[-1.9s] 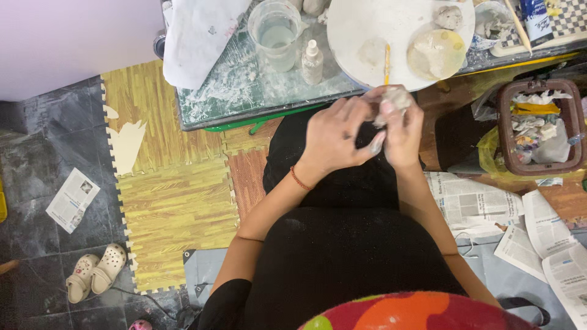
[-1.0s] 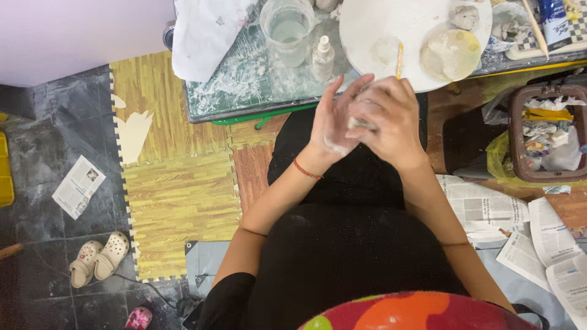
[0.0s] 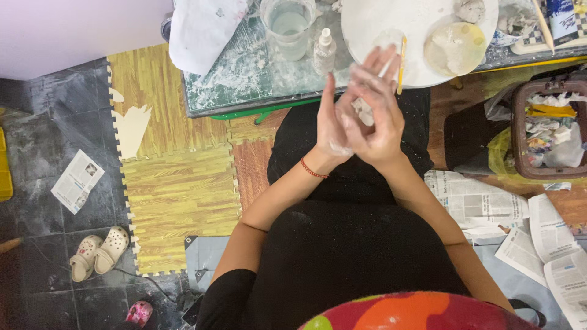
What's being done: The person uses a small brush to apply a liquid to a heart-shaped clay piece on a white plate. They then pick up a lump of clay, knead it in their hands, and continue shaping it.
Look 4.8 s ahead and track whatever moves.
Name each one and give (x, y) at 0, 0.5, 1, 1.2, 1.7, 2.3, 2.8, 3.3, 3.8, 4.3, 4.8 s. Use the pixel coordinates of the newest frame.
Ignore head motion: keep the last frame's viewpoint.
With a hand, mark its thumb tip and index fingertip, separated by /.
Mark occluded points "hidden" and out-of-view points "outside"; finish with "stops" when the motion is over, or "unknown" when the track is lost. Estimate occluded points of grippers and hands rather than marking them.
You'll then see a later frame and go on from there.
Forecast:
lump of pale grey clay: (363, 111) (384, 90) (372, 112) (372, 117) (364, 110) (366, 103) (368, 105) (373, 119) (392, 118) (376, 121) (362, 124)
left hand: (325, 76)/(372, 53) (350, 79)/(377, 60) (365, 107)/(362, 103) (357, 102)/(360, 108) (347, 94)/(360, 105) (355, 94)/(358, 94) (355, 101)/(355, 97) (385, 123)/(376, 111) (355, 98)/(369, 106) (357, 101)/(397, 89) (344, 104)/(377, 115)
right hand: (346, 110)/(356, 82) (415, 70)/(390, 89) (371, 113)/(391, 85) (402, 117)/(412, 99) (393, 108)/(424, 83) (375, 103)/(376, 96) (384, 110)/(380, 88) (394, 108)/(387, 111) (423, 99)/(409, 106) (408, 102)/(396, 89) (390, 109)/(419, 95)

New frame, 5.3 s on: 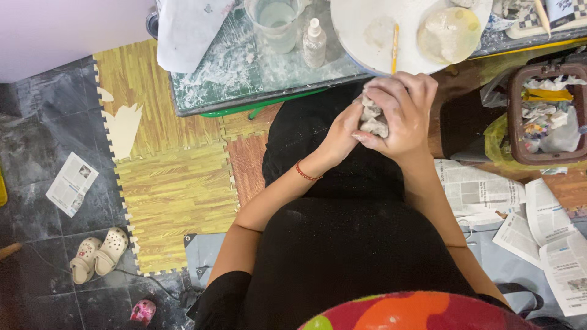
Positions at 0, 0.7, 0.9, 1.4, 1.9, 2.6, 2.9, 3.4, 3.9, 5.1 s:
lump of pale grey clay: (373, 117) (379, 113) (370, 125) (373, 96) (368, 94) (377, 118) (379, 116) (372, 124) (375, 117) (380, 124)
left hand: (368, 109)/(380, 100) (375, 126)/(379, 102) (364, 127)/(367, 106) (385, 109)/(370, 83) (379, 95)/(374, 76) (360, 99)/(390, 104) (365, 102)/(387, 109) (372, 99)/(380, 123) (359, 92)/(384, 102) (357, 118)/(372, 116)
right hand: (347, 133)/(371, 90) (376, 127)/(387, 100) (364, 123)/(377, 119) (391, 80)/(381, 89) (392, 82)/(379, 100) (400, 94)/(398, 78) (399, 86)/(421, 74) (379, 102)/(370, 91) (396, 93)/(377, 89) (406, 99)/(392, 100)

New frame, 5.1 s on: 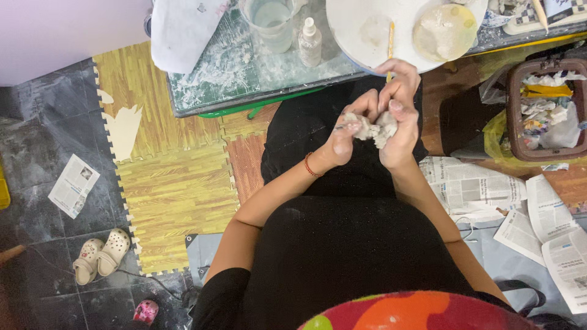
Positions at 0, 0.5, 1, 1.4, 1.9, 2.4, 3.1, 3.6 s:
lump of pale grey clay: (374, 128) (364, 117) (314, 103) (311, 99) (315, 102) (315, 96) (317, 84) (315, 105)
small clear spray bottle with white nozzle: (309, 43) (309, 43) (309, 43) (344, 53) (355, 143) (354, 131) (360, 124) (360, 133)
left hand: (352, 122)/(367, 120) (352, 110)/(378, 107) (296, 77)/(321, 92) (287, 81)/(313, 94) (293, 81)/(320, 100) (291, 80)/(320, 92) (292, 74)/(319, 74) (289, 93)/(322, 100)
right hand: (399, 104)/(386, 105) (401, 100)/(405, 53) (321, 59)/(343, 33) (340, 58)/(364, 25) (369, 144)/(360, 93) (342, 130)/(353, 110) (350, 119)/(364, 103) (346, 125)/(356, 110)

